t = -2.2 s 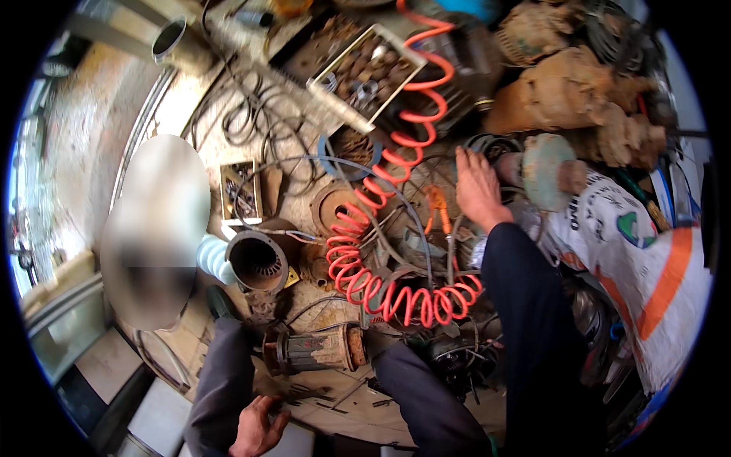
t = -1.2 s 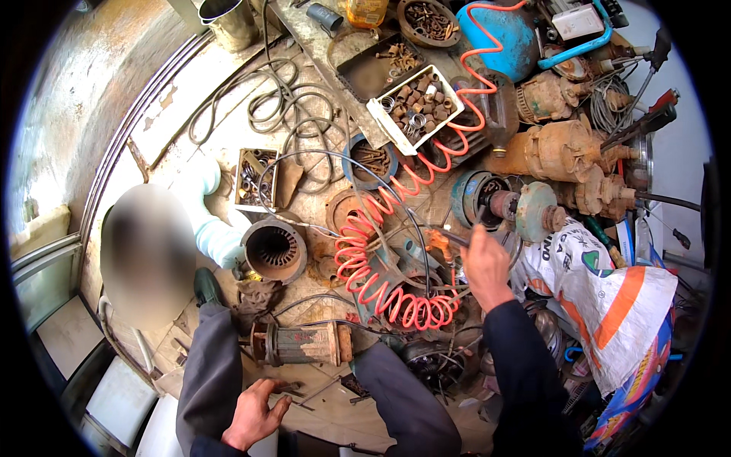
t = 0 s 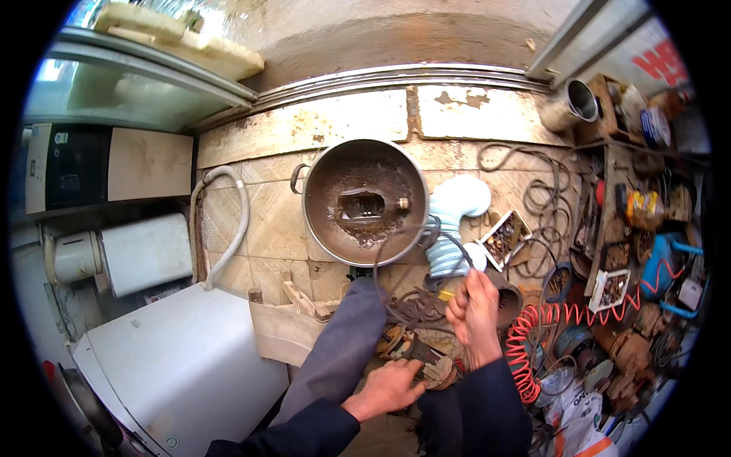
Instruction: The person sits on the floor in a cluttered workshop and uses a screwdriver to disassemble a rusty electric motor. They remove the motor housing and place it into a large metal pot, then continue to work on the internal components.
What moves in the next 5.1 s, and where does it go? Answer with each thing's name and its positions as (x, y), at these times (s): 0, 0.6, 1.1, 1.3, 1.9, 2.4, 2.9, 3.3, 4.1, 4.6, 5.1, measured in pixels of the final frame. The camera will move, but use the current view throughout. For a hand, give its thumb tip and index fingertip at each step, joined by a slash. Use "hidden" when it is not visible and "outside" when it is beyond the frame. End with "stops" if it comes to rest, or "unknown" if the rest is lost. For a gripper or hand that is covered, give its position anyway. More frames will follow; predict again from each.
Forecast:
round metal wire rack: (423, 274) (341, 187) (324, 183) (311, 183) (308, 184) (311, 167) (300, 152) (300, 152) (300, 152) (300, 152) (315, 154)
large two-handled metal pot: (365, 203) (365, 203) (365, 203) (365, 203) (365, 203) (365, 203) (381, 211) (375, 207) (370, 192) (356, 175) (356, 175)
left hand: (424, 382)/(417, 363) (418, 358)/(415, 339) (411, 373)/(415, 357) (418, 372)/(416, 355) (420, 360)/(417, 341) (423, 347)/(423, 328) (419, 361)/(418, 341) (415, 372)/(415, 360) (397, 383)/(393, 384) (409, 387)/(404, 390) (413, 381)/(412, 379)
right hand: (472, 269)/(469, 287) (406, 182)/(403, 200) (383, 181)/(387, 197) (355, 188)/(365, 199) (335, 212)/(346, 217) (340, 194)/(346, 181) (408, 226)/(424, 224) (425, 230)/(434, 239) (368, 242)/(366, 247) (376, 189)/(392, 172) (402, 191)/(402, 185)

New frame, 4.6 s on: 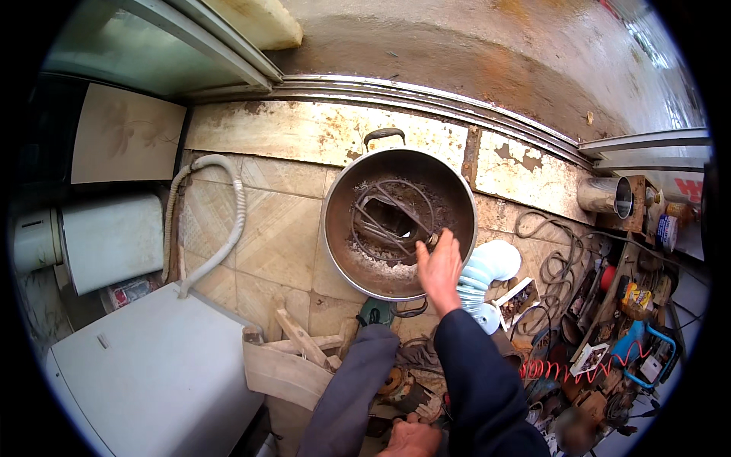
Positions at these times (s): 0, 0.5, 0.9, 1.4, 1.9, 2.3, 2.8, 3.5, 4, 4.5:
left hand: (426, 442)/(419, 443) (432, 439)/(430, 435) (441, 434)/(439, 425) (438, 435)/(436, 431) (445, 431)/(445, 420) (449, 433)/(447, 423) (448, 430)/(447, 418) (449, 431)/(448, 414) (438, 435)/(436, 423) (430, 432)/(426, 413)
right hand: (422, 246)/(443, 230) (439, 245)/(440, 238) (431, 235)/(449, 232) (415, 249)/(412, 250) (428, 237)/(427, 240) (430, 236)/(436, 240) (430, 235)/(425, 239) (417, 244)/(413, 249) (405, 258)/(401, 258) (396, 254)/(393, 255)

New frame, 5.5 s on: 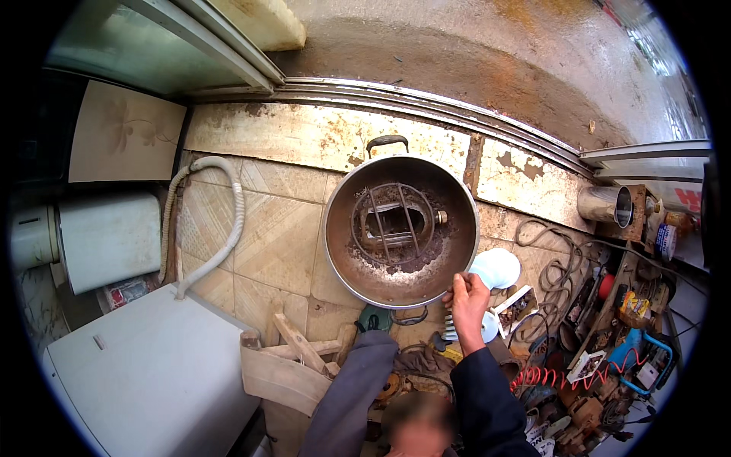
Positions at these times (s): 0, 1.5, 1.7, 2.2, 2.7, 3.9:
left hand: (434, 446)/(430, 439) (418, 447)/(417, 436) (403, 440)/(401, 433) (363, 388)/(352, 383) (426, 442)/(418, 434) (447, 424)/(447, 416)
right hand: (457, 275)/(453, 278) (479, 359)/(478, 353) (424, 429)/(421, 430) (416, 423)/(408, 423) (414, 423)/(414, 422) (383, 241)/(411, 222)

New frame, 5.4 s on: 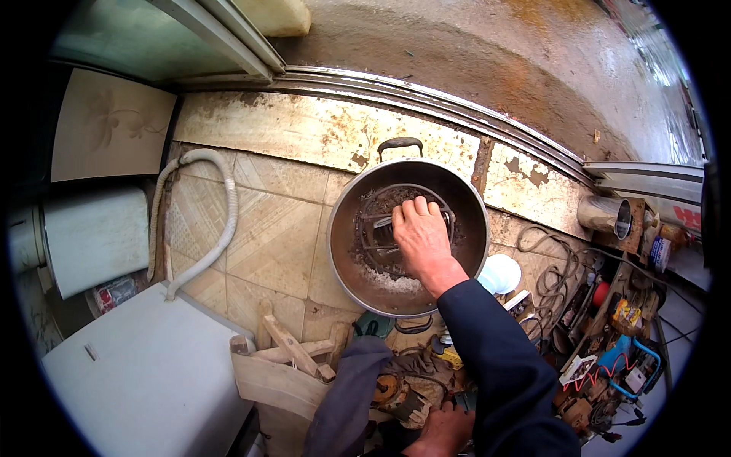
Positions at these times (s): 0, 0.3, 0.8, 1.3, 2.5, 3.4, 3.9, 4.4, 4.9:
round metal wire rack: (404, 226) (414, 225) (422, 225) (417, 227) (405, 232) (405, 232) (403, 230) (411, 228) (397, 232)
left hand: (462, 424)/(460, 400) (472, 425)/(466, 424) (465, 425)/(462, 415) (461, 422)/(460, 405) (454, 435)/(449, 434) (448, 435)/(443, 435) (467, 420)/(463, 420) (474, 424)/(470, 423) (464, 424)/(460, 421)
right hand: (411, 240)/(405, 217) (420, 231)/(414, 214) (432, 237)/(421, 207) (428, 234)/(418, 212) (415, 295)/(418, 269) (448, 318)/(460, 295) (419, 231)/(413, 208) (436, 237)/(431, 209) (388, 269)/(418, 252)

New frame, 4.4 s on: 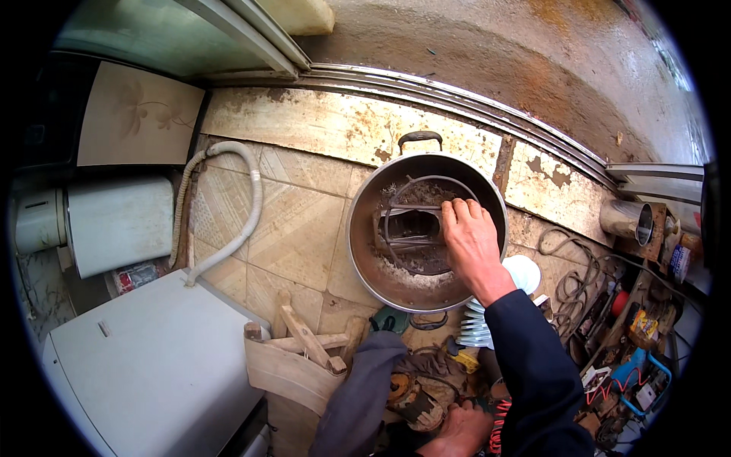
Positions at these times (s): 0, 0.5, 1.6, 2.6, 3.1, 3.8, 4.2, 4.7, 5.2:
round metal wire rack: (429, 222) (416, 226) (439, 222) (412, 227) (411, 228) (418, 222) (424, 223) (425, 222) (430, 226)
left hand: (480, 429)/(476, 428) (469, 428)/(466, 425) (472, 426)/(470, 420) (475, 427)/(476, 417) (480, 429)/(482, 418) (482, 430)/(484, 417) (480, 421)/(483, 398) (493, 425)/(497, 403) (507, 415)/(515, 399)
right hand: (454, 232)/(450, 203) (405, 262)/(436, 247) (417, 235)/(441, 255) (393, 246)/(409, 255) (416, 249)/(415, 216) (421, 235)/(413, 213) (427, 235)/(420, 215) (427, 233)/(416, 204) (428, 238)/(420, 209)

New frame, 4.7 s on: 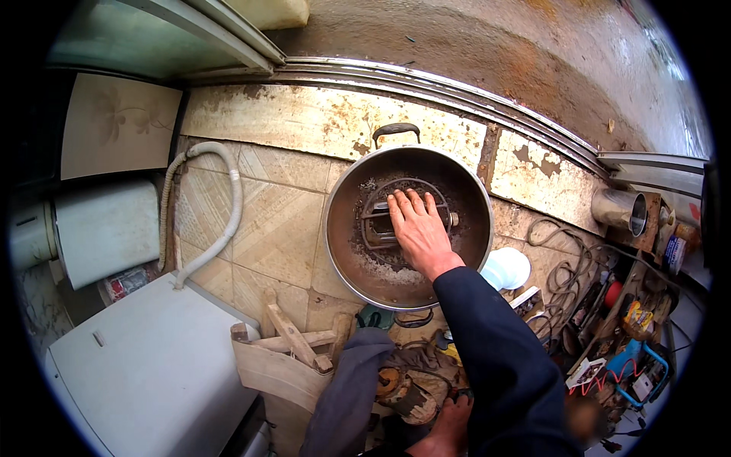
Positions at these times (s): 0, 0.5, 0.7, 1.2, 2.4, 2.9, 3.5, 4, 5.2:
rusty green electric motor: (409, 394) (409, 394) (409, 394) (409, 394) (409, 394) (403, 395) (409, 396) (423, 397) outside
left hand: (483, 422)/(488, 400) (496, 413)/(504, 398) (473, 403)/(492, 395) (457, 414)/(460, 402) (358, 373)/(347, 374) (350, 351)/(356, 355) (352, 350)/(356, 353) (370, 348)/(371, 357) outside
right hand: (409, 228)/(397, 198) (411, 232)/(402, 203) (415, 228)/(409, 201) (417, 230)/(407, 200) (419, 415)/(409, 412) (419, 404)/(412, 395) (434, 402)/(420, 394) (445, 399)/(429, 390) outside

